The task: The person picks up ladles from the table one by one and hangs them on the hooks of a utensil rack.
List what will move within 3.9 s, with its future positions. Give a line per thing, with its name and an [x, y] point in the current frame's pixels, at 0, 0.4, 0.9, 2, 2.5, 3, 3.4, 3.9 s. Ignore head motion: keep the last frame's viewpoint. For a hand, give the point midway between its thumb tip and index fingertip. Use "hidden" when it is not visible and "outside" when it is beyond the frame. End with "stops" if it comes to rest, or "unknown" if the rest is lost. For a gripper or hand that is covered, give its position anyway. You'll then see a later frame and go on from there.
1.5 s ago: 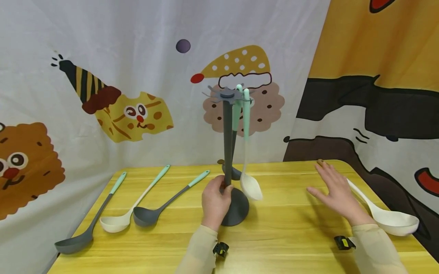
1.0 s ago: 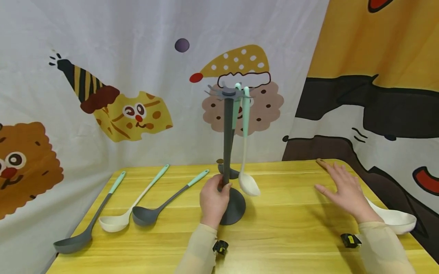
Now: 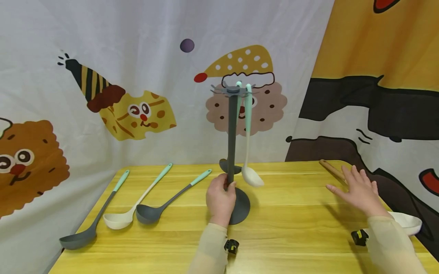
white ladle with wooden handle: [401, 221] [401, 221] [401, 221] hidden hidden [363, 190] [352, 181] [337, 174]

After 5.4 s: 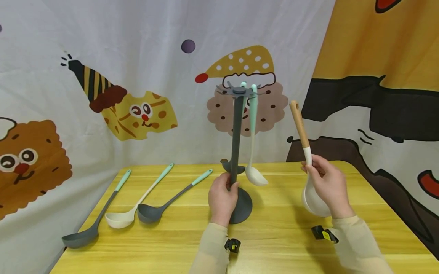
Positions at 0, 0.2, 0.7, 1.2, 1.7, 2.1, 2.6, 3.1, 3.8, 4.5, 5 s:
white ladle with wooden handle: [309, 160] [304, 156] [293, 150] [284, 150] [276, 151] [271, 151] [266, 150] [265, 150] [264, 148] [269, 143] [269, 143]
right hand: [308, 162] [303, 160] [290, 156] [281, 157] [273, 159] [268, 159] [262, 159] [261, 159] [260, 162] [273, 172] [282, 172]

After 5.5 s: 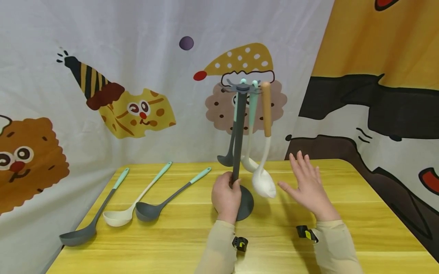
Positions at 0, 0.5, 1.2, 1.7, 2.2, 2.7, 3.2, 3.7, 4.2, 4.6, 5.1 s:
left hand: [239, 178] [240, 178] [241, 180] [234, 183] [218, 183] [205, 183] [195, 184] [190, 186] unknown

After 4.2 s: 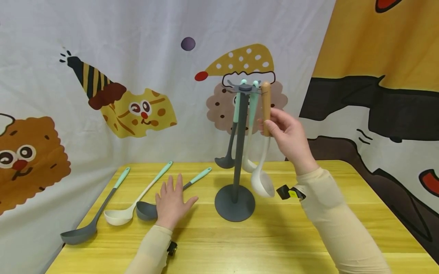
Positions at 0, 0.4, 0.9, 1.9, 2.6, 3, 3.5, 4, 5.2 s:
grey ladle with mint handle: [172, 196] [172, 196] [173, 196] [173, 195] [176, 190] [177, 180] [181, 176] [183, 167] [199, 144]

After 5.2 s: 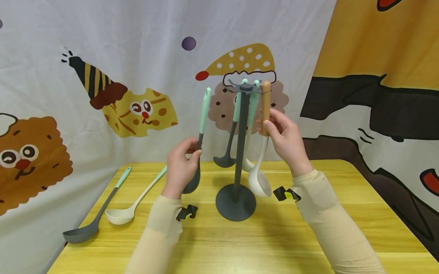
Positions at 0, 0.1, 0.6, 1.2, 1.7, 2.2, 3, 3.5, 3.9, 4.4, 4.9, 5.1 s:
grey ladle with mint handle: [200, 143] [202, 141] [208, 138] [215, 137] [219, 139] [229, 137] stops
left hand: [202, 147] [204, 146] [210, 144] [218, 144] [222, 146] [218, 142] [211, 146] [206, 154] [195, 159] [180, 164] [169, 167] [165, 169]

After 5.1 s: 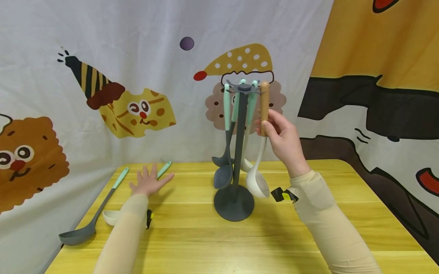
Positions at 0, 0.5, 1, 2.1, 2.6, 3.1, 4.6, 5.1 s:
cream ladle with mint handle: [139, 198] [139, 198] [139, 197] [142, 197] [142, 197] [145, 198] [178, 173] [181, 167]
left hand: [163, 169] [156, 175] [152, 191] [146, 191] [146, 191] [149, 193] [180, 175] [182, 170]

